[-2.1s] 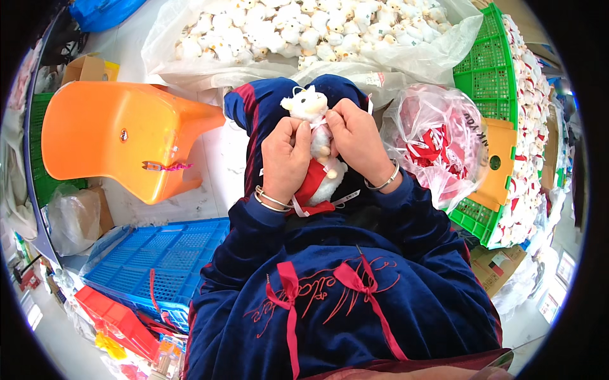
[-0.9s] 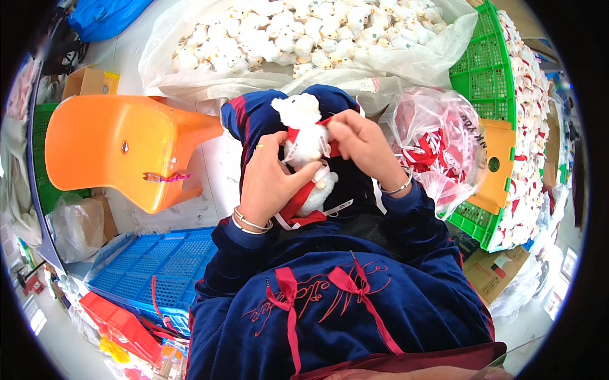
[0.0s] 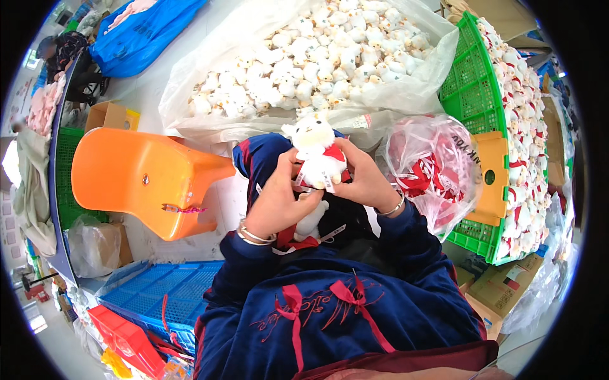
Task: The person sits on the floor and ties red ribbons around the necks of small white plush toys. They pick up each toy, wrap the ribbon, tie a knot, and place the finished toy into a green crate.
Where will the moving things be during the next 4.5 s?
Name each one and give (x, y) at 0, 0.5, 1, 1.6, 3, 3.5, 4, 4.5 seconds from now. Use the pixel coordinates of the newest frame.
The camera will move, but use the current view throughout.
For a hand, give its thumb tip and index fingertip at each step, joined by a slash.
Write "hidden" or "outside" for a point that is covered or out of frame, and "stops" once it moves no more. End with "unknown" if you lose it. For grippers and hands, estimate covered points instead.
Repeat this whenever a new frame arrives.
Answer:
white plush toy wearing a red scarf: (317, 152) (306, 162) (303, 155) (313, 139) hidden hidden hidden hidden
white plush toy: (309, 218) (309, 218) (309, 218) (309, 218) (309, 218) (309, 218) (306, 198) (312, 151)
red scarf with white ribbon ties: hidden hidden hidden hidden (318, 178) (364, 125) (380, 118) (336, 133)
red scarf with white ribbon ties: (285, 235) (285, 235) (285, 235) (285, 235) (291, 226) (297, 242) (289, 222) (289, 222)
left hand: (319, 190)/(305, 156) (314, 160)/(318, 136) (316, 155)/(314, 137) (303, 147)/(305, 124) (293, 221)/(288, 213) (285, 245)/(278, 243) (302, 198)/(298, 167) (285, 170)/(281, 151)
right hand: (329, 186)/(323, 144) (312, 204)/(304, 155) (303, 183)/(301, 142) (314, 169)/(318, 135) (337, 173)/(343, 170) (379, 129)/(369, 124) (390, 123)/(382, 112) (326, 173)/(333, 140)

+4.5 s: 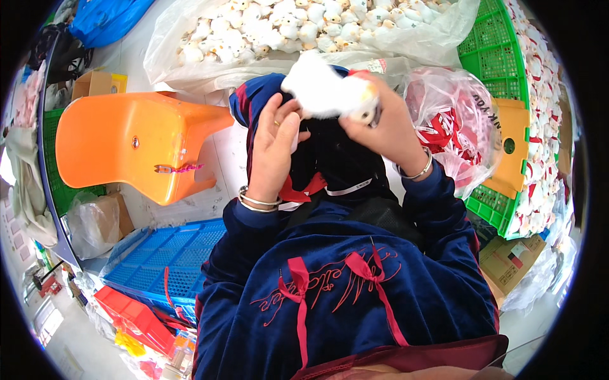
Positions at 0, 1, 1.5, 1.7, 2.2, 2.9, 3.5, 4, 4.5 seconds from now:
white plush toy: (330, 91) (317, 140) (317, 140) (317, 140) (317, 140) (317, 140) (312, 142) (318, 118) (289, 94)
red scarf with white ribbon ties: (356, 73) (341, 119) (343, 103) (321, 109) (300, 119) (309, 109) (319, 135) (311, 97) (272, 118)
left hand: (293, 116)/(287, 94) (288, 117)/(298, 105) (333, 102)/(330, 106) (316, 96)/(312, 103) (304, 105)/(305, 106) (287, 125)/(296, 115) (302, 155)/(307, 144) (300, 109)/(302, 97) (301, 115)/(286, 94)
right hand: (344, 120)/(351, 81) (373, 129)/(359, 132) (358, 107)/(353, 98) (343, 104)/(344, 97) (331, 105)/(329, 99) (333, 103)/(324, 99) (331, 137)/(313, 130) (328, 135)/(316, 111) (313, 103)/(304, 66)

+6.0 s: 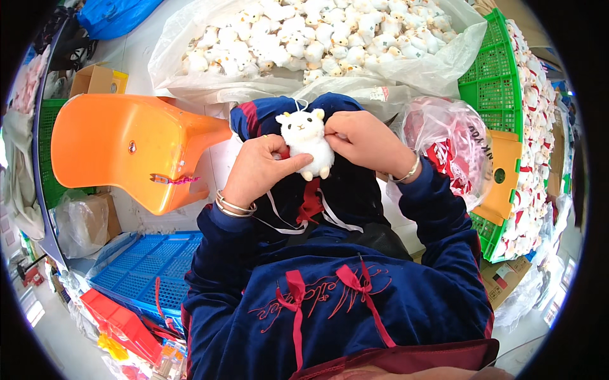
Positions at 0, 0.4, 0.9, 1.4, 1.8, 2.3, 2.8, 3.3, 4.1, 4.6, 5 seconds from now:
red scarf with white ribbon ties: (285, 152) (290, 151) (291, 145) (296, 138) (300, 134) (307, 125) (297, 114) (327, 115) (319, 112) (318, 119) (321, 117)
left hand: (306, 159)/(292, 155) (311, 156)/(301, 150) (303, 146)/(283, 148) (310, 140)/(300, 137) (302, 119)/(307, 127) (316, 129)/(319, 115) (305, 119)/(305, 121) (318, 114)/(319, 113) (312, 121)/(309, 113) (311, 121)/(309, 113) (310, 122)/(311, 118)
right hand: (330, 141)/(330, 139) (330, 138)/(334, 136) (324, 135)/(331, 132) (322, 131)/(324, 128) (316, 129)/(315, 125) (315, 129)/(316, 125) (313, 131)/(317, 123) (305, 127)/(300, 115) (330, 114)/(326, 112) (332, 125)/(327, 117) (293, 102)/(293, 100)

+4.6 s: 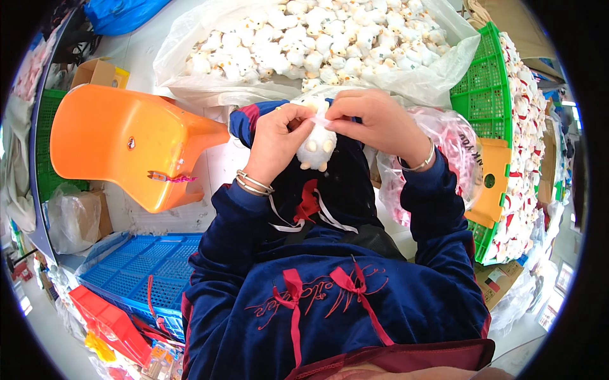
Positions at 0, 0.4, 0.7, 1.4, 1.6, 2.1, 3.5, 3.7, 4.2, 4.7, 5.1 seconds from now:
left hand: (312, 124)/(310, 116) (311, 125)/(312, 121) (316, 122)/(319, 113) (308, 117)/(309, 119) (305, 115)/(307, 119) (297, 124)/(292, 132) (304, 124)/(304, 118) (308, 124)/(309, 117) (315, 127)/(314, 121) (310, 130)/(310, 122) (304, 132)/(304, 123)
right hand: (333, 125)/(329, 119) (298, 102)/(297, 101) (333, 102)/(332, 120) (341, 114)/(337, 116) (344, 105)/(336, 109) (334, 89)/(325, 94) (325, 137)/(323, 138) (318, 129)/(321, 130) (315, 120)/(311, 109) (327, 126)/(328, 123) (329, 126)/(346, 120)

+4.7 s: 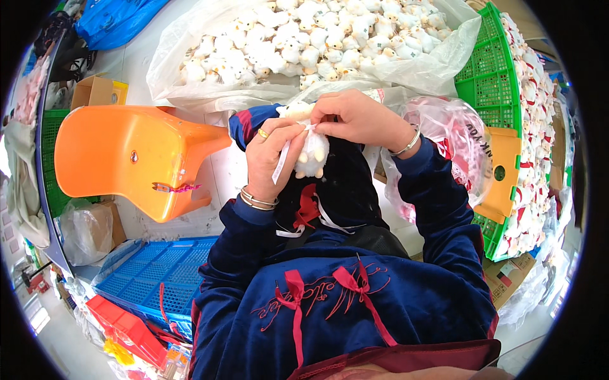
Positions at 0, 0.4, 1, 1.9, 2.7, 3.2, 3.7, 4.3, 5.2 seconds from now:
red scarf with white ribbon ties: (308, 127) (306, 127) (303, 132) (297, 139) (303, 139) (309, 132) (316, 132) (324, 132) (326, 133)
left hand: (303, 135)/(301, 128) (296, 138)/(295, 129) (283, 147)/(279, 144) (286, 157)/(301, 157) (299, 147)/(301, 147) (304, 140)/(304, 138) (305, 133)/(305, 132) (312, 133)/(312, 131) (317, 132)/(313, 133)
right hand: (319, 130)/(321, 126) (321, 131)/(339, 122) (324, 101)/(323, 107) (305, 143)/(300, 131) (306, 140)/(306, 133) (314, 130)/(312, 130) (311, 126)/(310, 127) (332, 94)/(335, 104) (351, 135)/(365, 139)

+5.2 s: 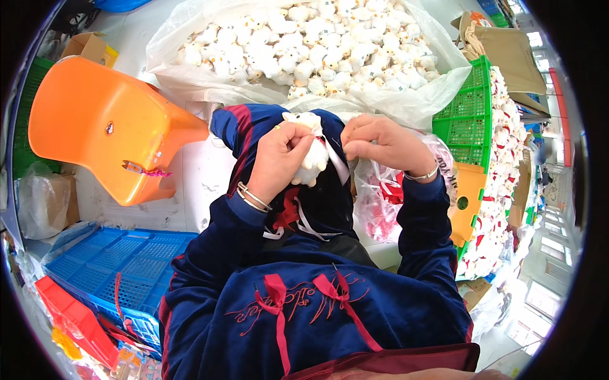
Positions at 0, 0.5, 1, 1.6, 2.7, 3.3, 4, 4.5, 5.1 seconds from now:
right hand: (349, 146)/(359, 152) (321, 132)/(321, 141) (323, 142)/(322, 140) (326, 129)/(326, 127) (320, 141)/(319, 138) (317, 137)/(320, 132) (317, 140)/(319, 138) (319, 141)/(321, 137) (316, 147)/(316, 140)

